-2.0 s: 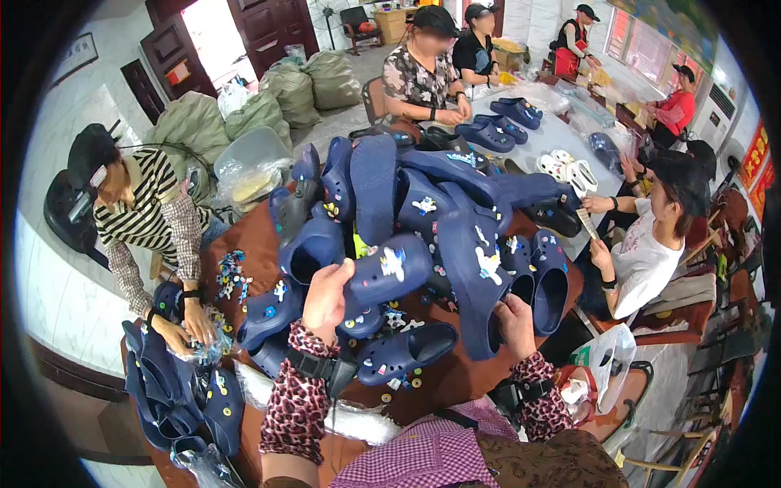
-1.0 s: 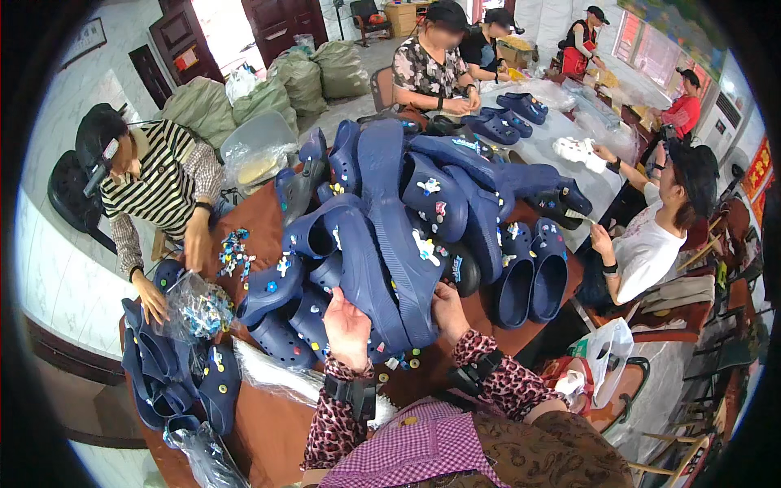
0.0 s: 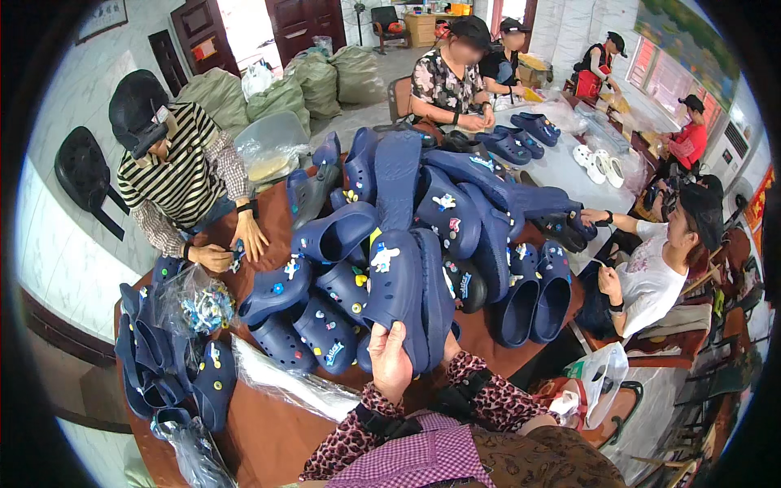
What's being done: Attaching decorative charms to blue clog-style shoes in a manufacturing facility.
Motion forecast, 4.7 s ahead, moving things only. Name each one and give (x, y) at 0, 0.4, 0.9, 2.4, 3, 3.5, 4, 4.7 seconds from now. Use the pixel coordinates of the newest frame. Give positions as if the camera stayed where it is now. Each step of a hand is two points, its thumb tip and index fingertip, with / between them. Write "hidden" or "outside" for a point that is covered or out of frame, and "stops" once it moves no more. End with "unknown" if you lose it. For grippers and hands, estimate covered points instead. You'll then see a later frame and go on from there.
navy clog with white and round charms: (395, 296) (348, 308) (343, 328) stops
navy clog with white charm: (434, 293) (400, 300) (391, 322) stops
thin white plastic tag fastener: hidden hidden hidden (389, 374) (368, 387) (357, 363) (365, 365) (371, 343)
left hand: (397, 325)/(394, 305) (360, 331)/(357, 316) (368, 345)/(363, 337) (378, 376)/(400, 366) (341, 389)/(359, 384) (373, 377)/(391, 384) (338, 373)/(363, 360) (359, 337)/(362, 335)
right hand: (428, 312)/(419, 306) (421, 318)/(423, 323) (414, 336)/(422, 331) (421, 371)/(402, 379) (437, 361)/(429, 365) (372, 363)/(372, 362) (395, 353)/(378, 357) (395, 350)/(382, 347)

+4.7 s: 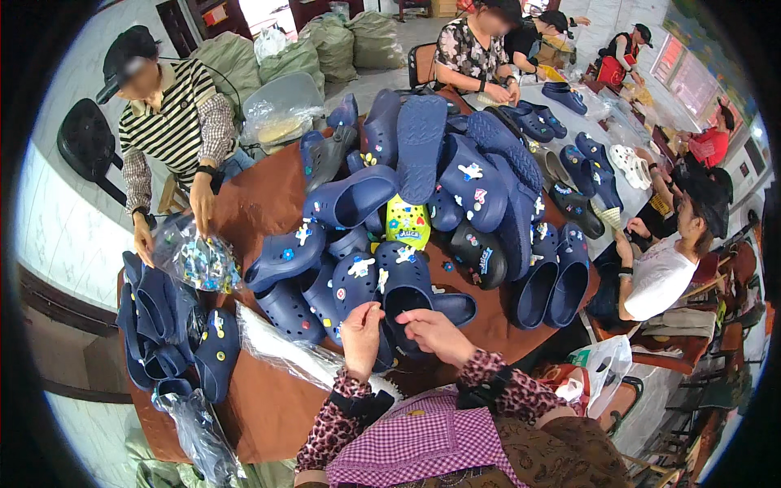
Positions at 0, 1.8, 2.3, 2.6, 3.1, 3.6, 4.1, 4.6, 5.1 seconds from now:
navy clog with white charm: (405, 289) (431, 289) (433, 278) (436, 279) (439, 288) (441, 290) (440, 288) (426, 290) (441, 272)
thin white plastic tag fastener: (387, 316) (392, 290) (423, 304) (425, 309) (424, 318) (420, 315) (415, 311) (411, 308) (406, 308)
left hand: (375, 309)/(378, 306) (385, 282)/(384, 271) (423, 307)/(413, 286) (423, 314)/(417, 294) (422, 323)/(416, 300) (422, 326)/(421, 302) (420, 326)/(421, 308) (415, 306)/(411, 302) (385, 307)/(386, 310)
right hand: (412, 324)/(399, 320) (441, 306)/(441, 314) (428, 294)/(425, 293) (425, 297)/(425, 297) (427, 310)/(427, 312) (431, 311)/(428, 312) (429, 313)/(424, 313) (427, 316)/(418, 307) (430, 318)/(427, 304)

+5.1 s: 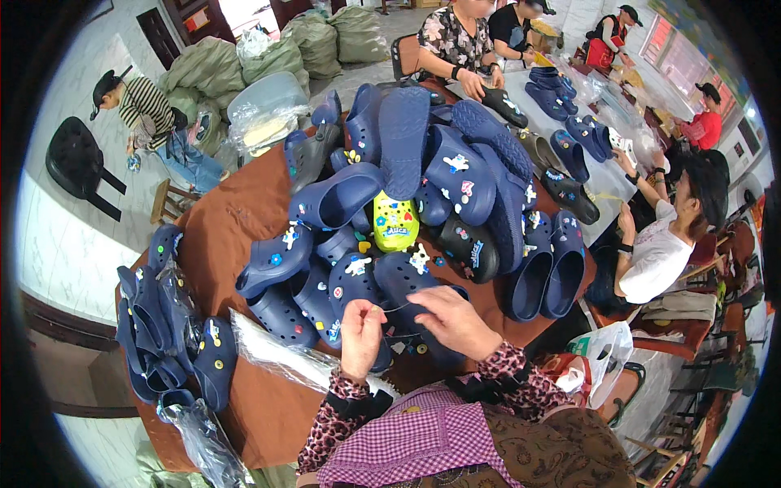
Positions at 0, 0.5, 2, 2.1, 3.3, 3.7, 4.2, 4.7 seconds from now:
navy clog with white and round charms: (353, 292) (353, 292) (352, 293) (353, 291) (371, 307) (376, 308) (377, 307) (384, 299)
thin white plastic tag fastener: (395, 309) (391, 329) hidden hidden hidden hidden hidden hidden
left hand: (374, 309)/(376, 311) (370, 320)/(381, 328) (365, 306)/(370, 307) (363, 305)/(368, 305) (374, 321)/(375, 314) (385, 322)/(389, 309) (388, 325)/(390, 307) (377, 325)/(383, 322)
right hand: (420, 318)/(416, 303) (401, 285)/(395, 284) (380, 284)/(381, 284) (380, 283)/(380, 283) (378, 305)/(377, 301) (393, 306)/(391, 301) (397, 305)/(395, 300) (389, 300)/(395, 295)

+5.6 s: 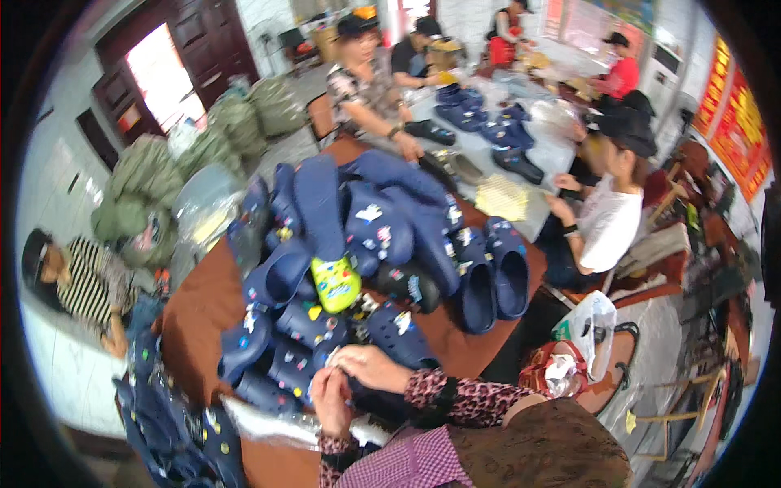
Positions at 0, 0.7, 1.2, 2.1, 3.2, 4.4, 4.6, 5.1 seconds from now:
navy clog with white and round charms: (330, 362) (331, 358) (331, 358) (331, 358) (356, 371) (482, 253) (479, 258) (458, 256)
navy clog with white charm: (402, 339) (402, 339) (402, 339) (402, 339) (389, 333) (505, 232) (502, 232) (468, 254)
left hand: (335, 373)/(338, 373) (336, 367)/(342, 366) (341, 368)/(342, 366) (338, 375)/(338, 375) (427, 356)/(427, 353) (290, 415)/(289, 411) (265, 405)/(261, 400) (331, 415)/(300, 433)
right hand: (341, 361)/(336, 363) (353, 364)/(353, 361) (353, 367)/(354, 365) (361, 368)/(358, 365) (404, 373)/(398, 363) (493, 227)/(499, 220) (495, 233)/(501, 222) (421, 300)/(416, 296)

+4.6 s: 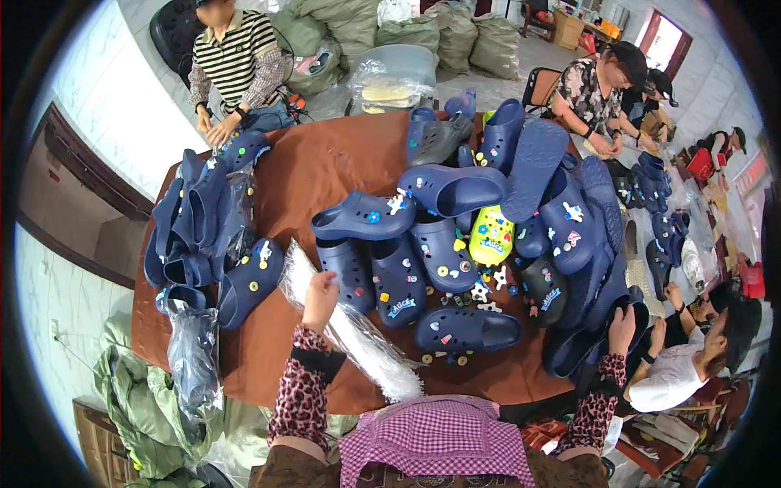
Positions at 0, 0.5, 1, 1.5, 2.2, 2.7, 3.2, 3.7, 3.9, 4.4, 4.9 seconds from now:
navy clog with white and round charms: (600, 317) (618, 310) (618, 310) (618, 310) (618, 310) (618, 310) (618, 310) hidden hidden hidden hidden
clear bag of white fasteners: (351, 332) (353, 324) (314, 315) stops
navy clog with blue flower charm: (453, 189) (453, 189) (453, 189) (455, 186) (478, 200) (516, 264) (509, 231) (491, 237) (487, 246) stops
navy clog with red charm: (347, 274) (347, 274) (347, 274) (347, 274) (347, 274) (347, 274) (347, 274) (347, 274) (347, 274) (346, 289) (364, 297)
navy clog with Alice charm: (398, 279) (398, 279) (398, 279) (398, 279) (398, 279) (398, 279) (398, 279) (398, 279) (398, 279) (398, 295) (413, 270)
left hand: (333, 283)/(332, 276) (375, 334)/(331, 326) (318, 327)/(292, 306) (348, 235)/(333, 220) (357, 237)/(360, 227) (393, 291)/(395, 269) (365, 263)/(363, 242) (397, 275)/(392, 264) (378, 258)/(375, 245) (339, 269)/(336, 268) (358, 290)/(356, 284)
right hand: (620, 308)/(628, 305) (550, 313)/(548, 306) (481, 307)/(481, 300) (437, 229)/(433, 221) (512, 211)/(501, 207) (544, 274)/(531, 267) (517, 257)/(512, 243) (500, 288)/(495, 278) (481, 299)/(473, 293) (396, 285)/(393, 266) (415, 279)/(413, 269)

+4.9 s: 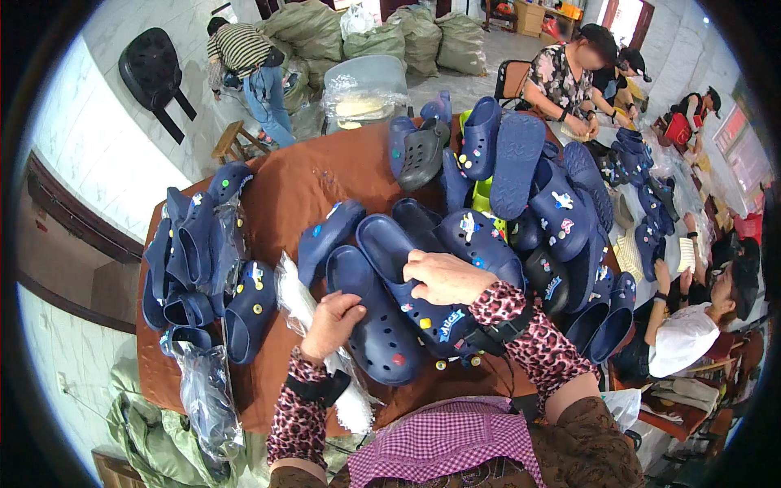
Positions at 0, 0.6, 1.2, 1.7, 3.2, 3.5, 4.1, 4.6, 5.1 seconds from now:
navy clog with red charm: (372, 317) (421, 354) (364, 322) (333, 326) (416, 364) (405, 369) (421, 359) (395, 343) (441, 346)
navy clog with Alice charm: (415, 283) (454, 286) (491, 293) (495, 301) (450, 310) (442, 281) (366, 299) (323, 312) (366, 309)
navy clog with small pink charms: (469, 334) (469, 334) (469, 334) (469, 334) (469, 334) (469, 334) (469, 334) (466, 325) (481, 316)
left hand: (363, 310)/(359, 304) (411, 326)/(407, 317) (336, 320)/(350, 307) (337, 333)/(326, 316) (343, 320)/(350, 317) (372, 337)/(363, 316) (358, 340)/(354, 328) (333, 347)/(323, 337) (377, 349)/(368, 339)
right hand: (417, 291)/(414, 281) (468, 305)/(464, 292) (524, 264)/(500, 269) (518, 291)/(493, 300) (471, 270)/(456, 282) (433, 297)/(446, 287) (497, 307)/(491, 294) (478, 322)/(480, 302) (500, 310)/(499, 297)

